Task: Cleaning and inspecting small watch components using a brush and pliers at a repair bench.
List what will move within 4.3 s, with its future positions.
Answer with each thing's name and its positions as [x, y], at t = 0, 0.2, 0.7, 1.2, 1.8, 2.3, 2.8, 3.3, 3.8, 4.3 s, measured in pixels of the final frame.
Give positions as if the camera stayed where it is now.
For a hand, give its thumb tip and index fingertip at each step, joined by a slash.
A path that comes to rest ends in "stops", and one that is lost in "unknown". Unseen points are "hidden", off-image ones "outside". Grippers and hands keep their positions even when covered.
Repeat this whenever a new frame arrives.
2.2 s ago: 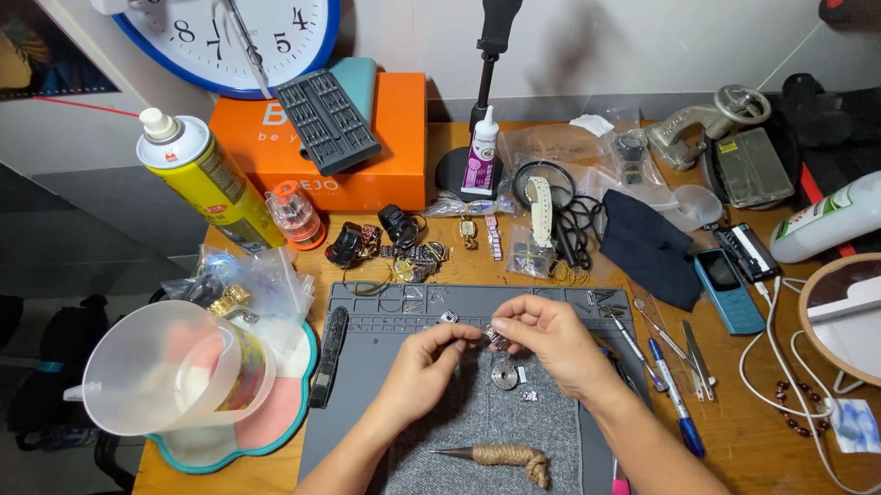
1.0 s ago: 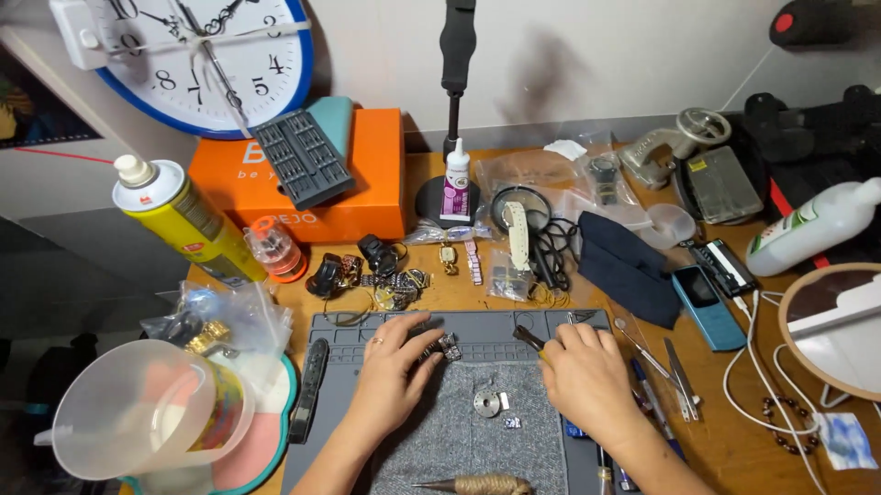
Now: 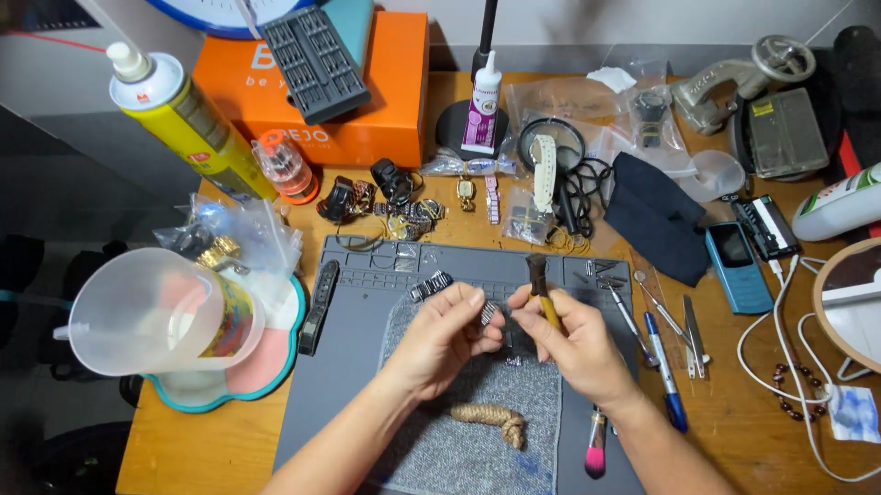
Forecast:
yellow-handled pliers: [545, 297] [538, 292] [524, 287] [520, 289] [499, 291] [499, 293] [500, 291] [500, 297] [502, 300] [494, 329]
silver metal watch band piece: [487, 313] [496, 312] [498, 315] [496, 320] [473, 303] [475, 304] [474, 301] [476, 305] [478, 307] [470, 304]
left hand: [479, 294]/[482, 306] [484, 315]/[492, 308] [499, 329]/[504, 304] [495, 322]/[500, 323] [470, 301]/[476, 303] [473, 304]/[480, 306] [471, 301]/[477, 294] [475, 306]/[483, 301] [478, 308]/[488, 301] [463, 303]/[470, 307]
right hand: [523, 313]/[523, 325] [517, 316]/[511, 322] [510, 316]/[508, 322] [506, 320]/[507, 328] [502, 316]/[537, 335] [503, 320]/[536, 333] [505, 319]/[537, 332] [501, 322]/[536, 333] [505, 323]/[537, 334] [509, 333]/[506, 377]

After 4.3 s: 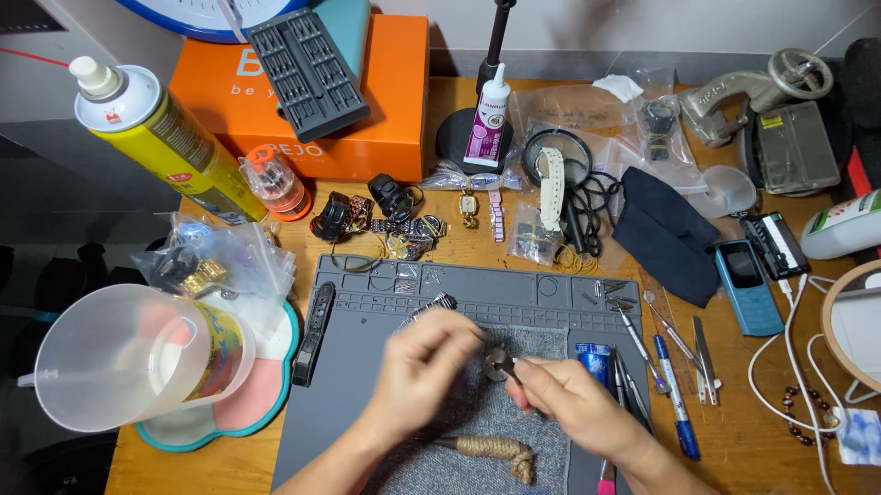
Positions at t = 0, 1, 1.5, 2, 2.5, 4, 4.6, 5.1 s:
yellow-handled pliers: [511, 370] [514, 351] [512, 351] [510, 353] [508, 355] [520, 361] [506, 368] [523, 399]
left hand: [474, 337]/[481, 340] [480, 331]/[494, 330] [485, 339]/[498, 333] [488, 345]/[499, 338] [486, 345]/[499, 340] [483, 352]/[488, 352] stops
right hand: [520, 363]/[516, 409] [528, 348]/[520, 379] [522, 354]/[507, 373] [523, 358]/[522, 377] [525, 359]/[524, 393] [516, 374]/[539, 386] [519, 378]/[529, 394] [518, 366]/[553, 418]

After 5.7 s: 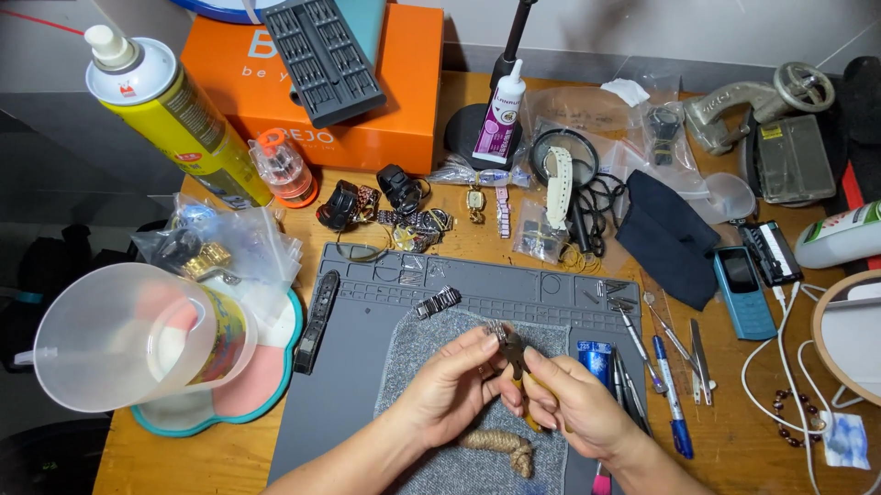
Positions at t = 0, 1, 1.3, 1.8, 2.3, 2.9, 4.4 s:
yellow-handled pliers: [524, 374] [580, 327] [556, 337] [540, 343] [545, 336] [534, 343] [538, 331]
silver metal watch band piece: [494, 331] [477, 335] [505, 358] [504, 336] [490, 323] [496, 333] [467, 299]
left hand: [499, 341]/[510, 349] [497, 350]/[495, 342] [520, 376]/[512, 373] [510, 359]/[506, 346] [494, 344]/[486, 333] [495, 348]/[490, 344] [465, 317]/[462, 305]
right hand: [529, 351]/[551, 405] [557, 345]/[543, 339] [534, 357]/[526, 354] [522, 356]/[517, 362] [525, 354]/[563, 358] [520, 360]/[550, 362] [539, 343]/[562, 361]

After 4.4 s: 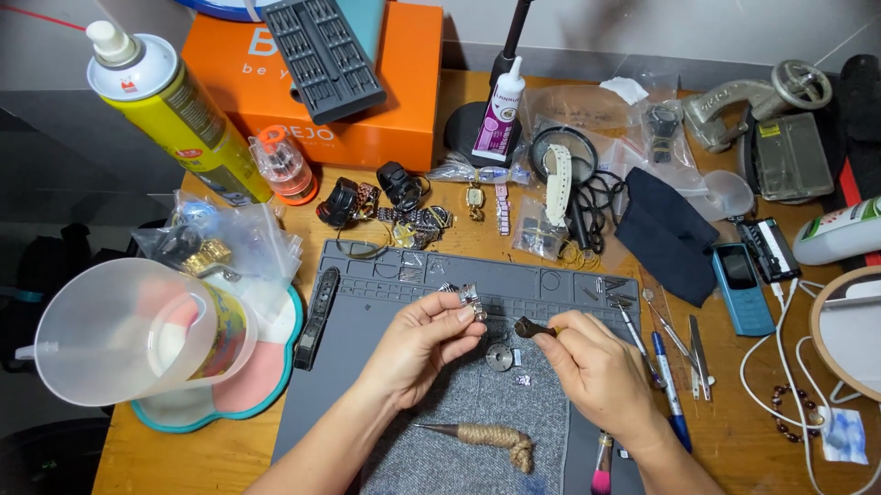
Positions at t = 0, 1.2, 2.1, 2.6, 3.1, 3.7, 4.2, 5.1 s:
yellow-handled pliers: [540, 330] [621, 320] [719, 351] stops
silver metal watch band piece: [468, 298] [457, 283] [488, 307] [494, 313] [484, 310] [468, 331] [461, 341] [477, 354]
left hand: [466, 316]/[463, 304] [455, 298]/[450, 286] [488, 324]/[484, 306] [492, 328]/[488, 311] [480, 318]/[480, 316] [466, 332]/[461, 339] [450, 343]/[449, 350] [465, 358]/[466, 367]
right hand: [541, 342]/[564, 360] [613, 340]/[638, 354] [541, 337]/[535, 321] [511, 329]/[505, 326] [514, 340]/[506, 342] [483, 367]/[474, 369] [479, 365]/[472, 366] [496, 355]/[489, 356]

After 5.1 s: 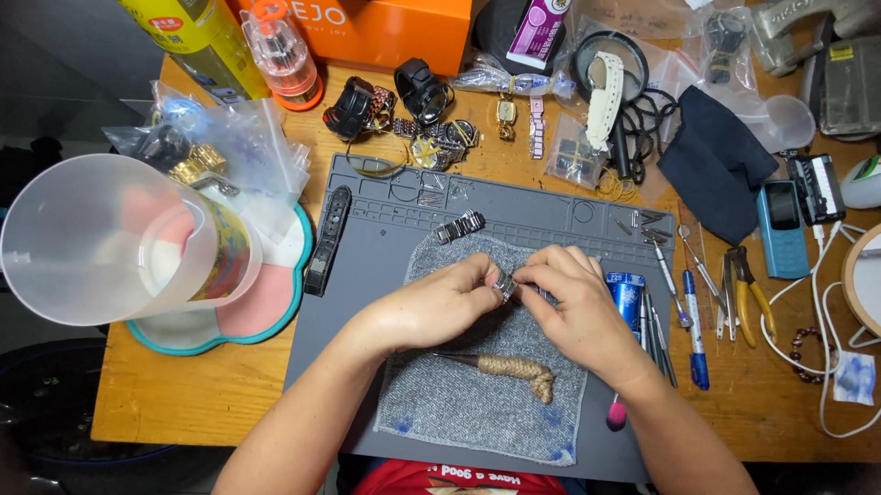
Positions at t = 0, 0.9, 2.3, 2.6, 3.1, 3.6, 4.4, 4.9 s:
silver metal watch band piece: [504, 286] [531, 249] [530, 275] [527, 269] [447, 206] [466, 218] [530, 279] [550, 284]
left hand: [494, 289]/[491, 299] [529, 268]/[517, 256] [542, 287]/[541, 272] [539, 285]/[543, 271] [462, 212]/[464, 205] [479, 230]/[483, 222] [534, 285]/[539, 269] [533, 269]/[535, 266]
right hand: [523, 287]/[515, 288] [566, 271]/[546, 260] [561, 281]/[554, 277] [557, 277]/[549, 271] [544, 312]/[530, 303] [498, 300]/[505, 303] [558, 277]/[545, 271] [579, 298]/[567, 283]

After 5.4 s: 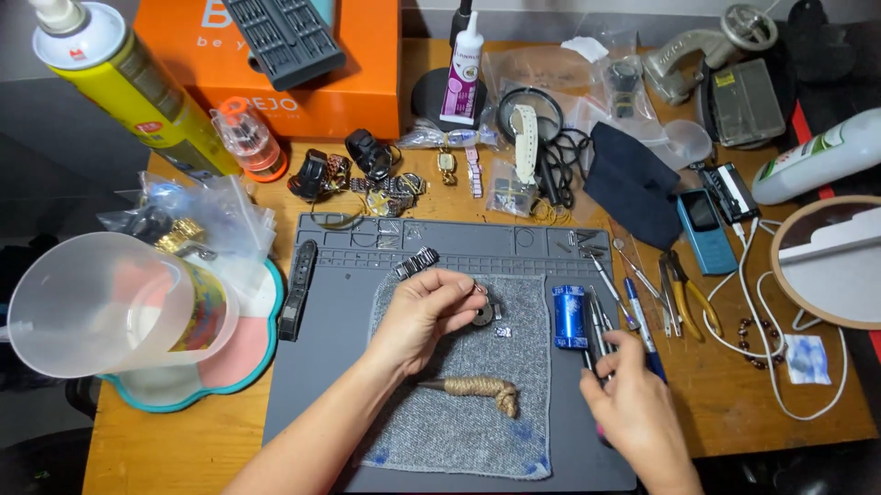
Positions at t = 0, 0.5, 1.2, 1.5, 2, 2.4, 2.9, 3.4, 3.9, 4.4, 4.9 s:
pink-bristled brush: [592, 374] [549, 287] [516, 313] [524, 314] [521, 312] [530, 308] [536, 306] [562, 300] [524, 306] [544, 305] [550, 299]
silver metal watch band piece: [479, 292] [458, 294] [450, 297] [453, 295] [454, 293] [456, 293] [461, 296] [475, 295] [481, 298] [481, 309] [475, 309]
left hand: [467, 285]/[470, 282] [469, 285]/[467, 292] [477, 292]/[475, 296] [480, 292]/[480, 297] [481, 293]/[481, 298] [482, 292]/[481, 298] [485, 295]/[485, 301] [488, 293]/[490, 296] [492, 297]/[502, 297] [500, 311]/[506, 306] [497, 308]/[501, 307]
right hand: [591, 375]/[613, 336] [583, 292]/[575, 278] [525, 322]/[531, 304] [530, 318]/[531, 312] [530, 314]/[530, 308] [537, 314]/[542, 304] [545, 310]/[547, 297] [538, 291]/[534, 288] [504, 302]/[498, 287] [526, 291]/[521, 283] [556, 289]/[567, 275]

